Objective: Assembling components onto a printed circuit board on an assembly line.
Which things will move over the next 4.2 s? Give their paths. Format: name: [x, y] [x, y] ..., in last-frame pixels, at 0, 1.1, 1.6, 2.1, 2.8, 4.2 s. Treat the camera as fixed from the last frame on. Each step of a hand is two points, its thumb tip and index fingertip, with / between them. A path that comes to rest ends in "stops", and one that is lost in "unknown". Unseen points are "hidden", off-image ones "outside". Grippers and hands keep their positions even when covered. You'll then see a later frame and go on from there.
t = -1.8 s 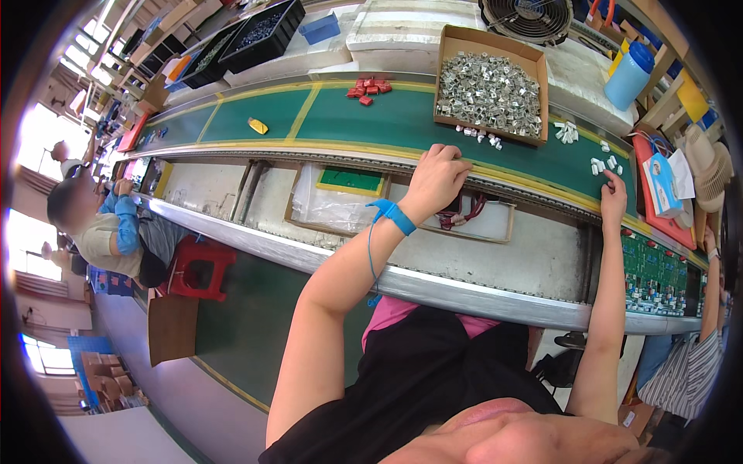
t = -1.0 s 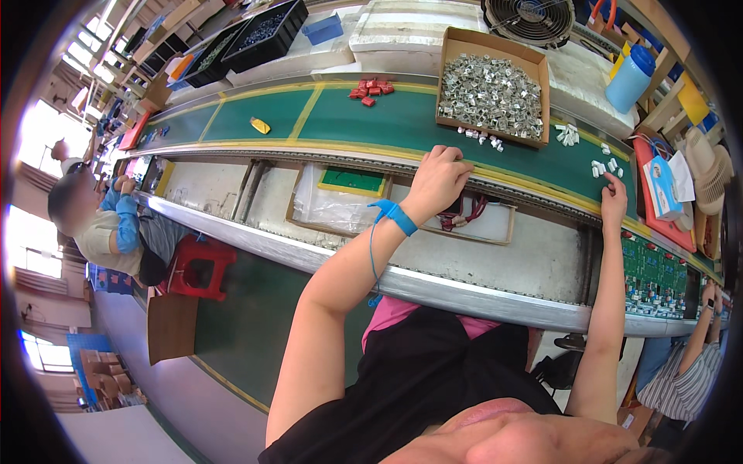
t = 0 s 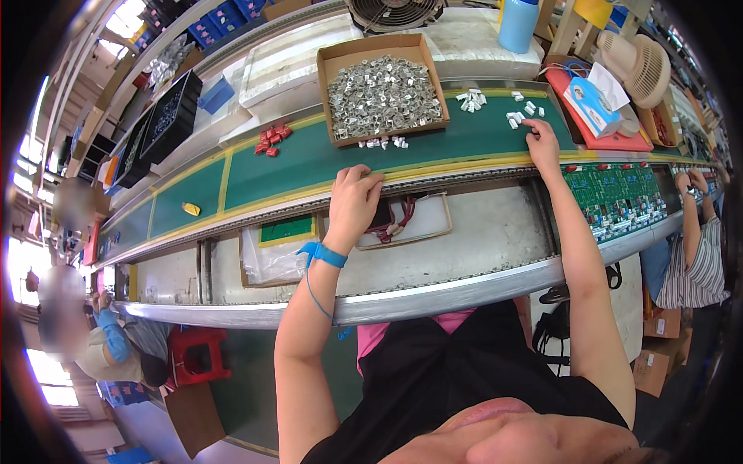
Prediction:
green circuit board panel: hidden hidden hidden [150, 276] [147, 284] [205, 267]
left hand: [379, 185]/[382, 179] [372, 185]/[372, 177] [373, 186]/[375, 178] [382, 177]/[385, 167] [176, 272]/[161, 267] [199, 256]/[192, 256]
right hand: [530, 134]/[525, 121] [520, 139]/[511, 122] [520, 138]/[514, 123] [536, 135]/[530, 118] [542, 126]/[536, 109] [547, 130]/[543, 122]

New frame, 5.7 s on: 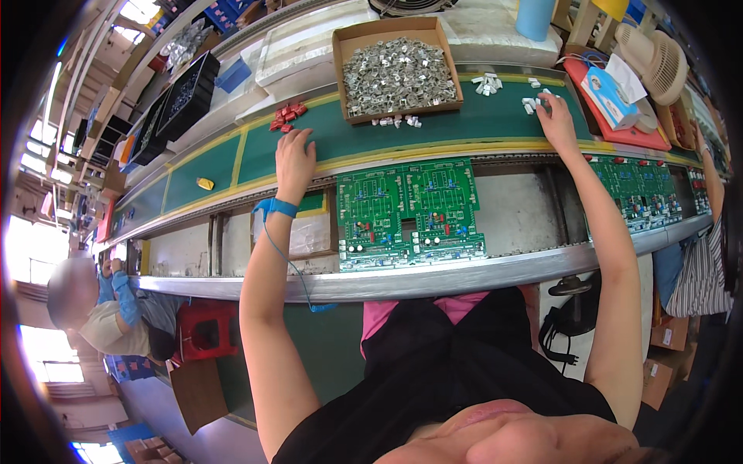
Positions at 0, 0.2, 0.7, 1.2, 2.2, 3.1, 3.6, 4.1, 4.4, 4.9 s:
long white connector: hidden hidden hidden [505, 106] [442, 165] stops
red capacitor: hidden hidden hidden hidden [285, 121] [425, 158] [428, 159] [430, 161] stops
left hand: [311, 144]/[310, 129] [294, 138]/[293, 117] [302, 124]/[302, 110] [303, 130]/[295, 121] [285, 120]/[290, 116] [424, 161]/[426, 159] unknown
right hand: [542, 107]/[541, 96] [524, 96]/[520, 84] [496, 95]/[495, 88] [511, 111]/[504, 97] [448, 168]/[446, 164] [504, 118]/[497, 108] [501, 112]/[495, 103] [501, 115]/[504, 111] [504, 118]/[507, 113] [506, 116]/[501, 106]

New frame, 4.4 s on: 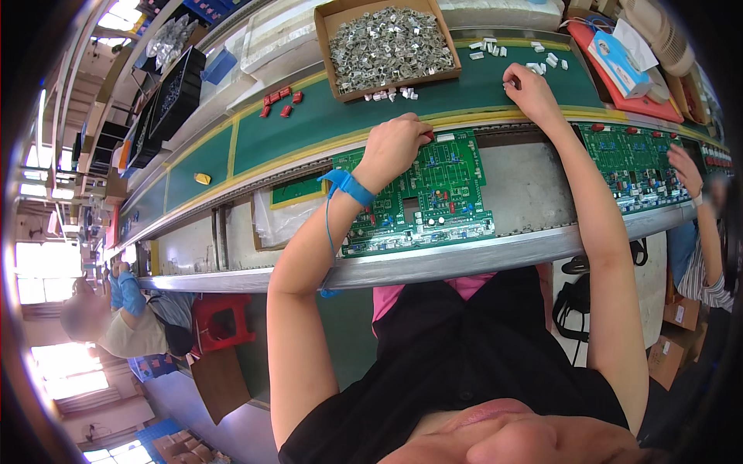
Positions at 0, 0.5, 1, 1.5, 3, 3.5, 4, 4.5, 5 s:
long white connector: [511, 84] [508, 82] [402, 132] [370, 152] stops
red capacitor: [428, 135] [433, 136] hidden hidden [413, 128] [417, 129] [428, 137] stops
red capacitor: hidden hidden [338, 128] [336, 138] [355, 153] stops
left hand: [427, 138]/[428, 133] [430, 141]/[432, 133] [351, 119]/[355, 99] [343, 139]/[345, 129] [361, 152]/[365, 144] [365, 152]/[366, 142] [365, 147]/[368, 140] [368, 149]/[371, 142] [364, 147]/[362, 144]
right hand: [507, 85]/[509, 79] [508, 83]/[502, 72] [412, 129]/[406, 121] [379, 152]/[377, 145] [420, 130]/[415, 124] [420, 132]/[414, 127] [428, 172]/[405, 167] [423, 172]/[401, 166] [432, 113]/[419, 108]

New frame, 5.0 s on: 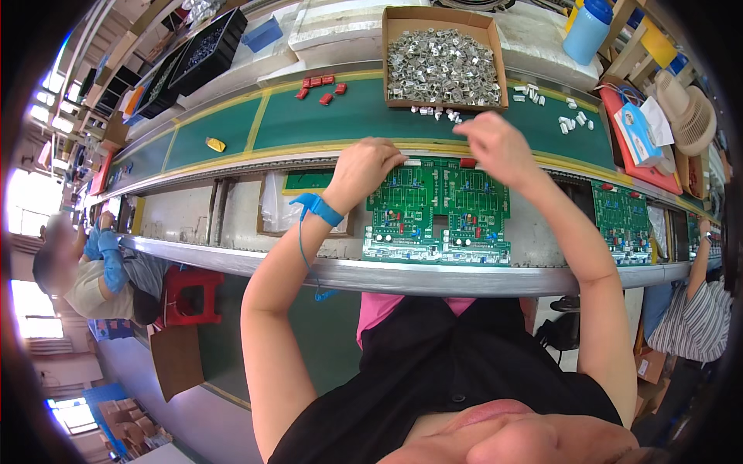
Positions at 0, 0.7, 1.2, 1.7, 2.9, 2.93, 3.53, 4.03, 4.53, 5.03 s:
square metal can component: hidden hidden hidden [420, 81] [440, 215] stops
square metal can component: hidden hidden hidden hidden hidden hidden [415, 206] [429, 228] [427, 229] [449, 233]
square metal can component: hidden hidden hidden [487, 87] [495, 209] [494, 210] [490, 217] [512, 220] stops
left hand: [400, 155]/[398, 152] [442, 96]/[444, 84] [433, 70]/[432, 64] [408, 75]/[415, 72] [407, 207]/[413, 193] [404, 204]/[411, 188] [412, 205]/[413, 207] [425, 235]/[429, 223] [421, 241]/[429, 228] [443, 148]/[441, 139]
right hand: [473, 140]/[462, 132] [462, 87]/[457, 76] [462, 85]/[463, 77] [494, 80]/[488, 82] [499, 214]/[496, 205] [498, 219]/[495, 210] [495, 224]/[491, 215] [508, 215]/[500, 205] [510, 215]/[507, 217] [526, 229]/[523, 222]

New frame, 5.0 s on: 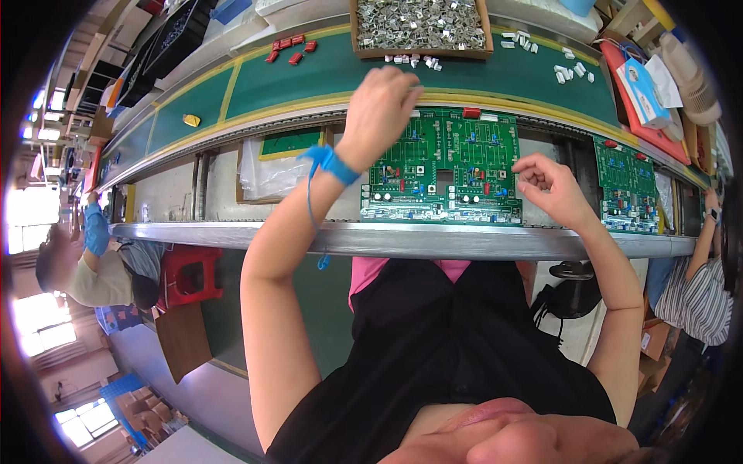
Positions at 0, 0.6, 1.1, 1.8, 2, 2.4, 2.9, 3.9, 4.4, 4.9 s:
square metal can component: [517, 173] [511, 193] [510, 192] [511, 193] [511, 193] [511, 193] [511, 193] [511, 193] [511, 193] hidden
small white connector: hidden hidden [423, 65] [455, 136] [473, 158] [493, 188] stops
white connector: hidden hidden hidden hidden [556, 73] [562, 74] [556, 92] [518, 193] [516, 197] [510, 198]
small white connector: hidden hidden hidden hidden hidden hidden hidden hidden [444, 75] [453, 109]
left hand: [422, 97]/[419, 87] [422, 69]/[414, 64] [423, 69]/[416, 64] [452, 139]/[450, 133] [469, 164]/[467, 155] [493, 190]/[493, 184] [494, 189]/[494, 185] [431, 69]/[433, 68] [443, 78]/[446, 68] [451, 111]/[444, 107]
right hand: [520, 185]/[516, 178] [517, 200]/[515, 191] [514, 199]/[516, 191] [556, 76]/[555, 62] [559, 77]/[554, 60] [560, 76]/[558, 62] [549, 89]/[546, 89] [523, 198]/[520, 190] [523, 203]/[520, 193] [518, 208]/[514, 199]

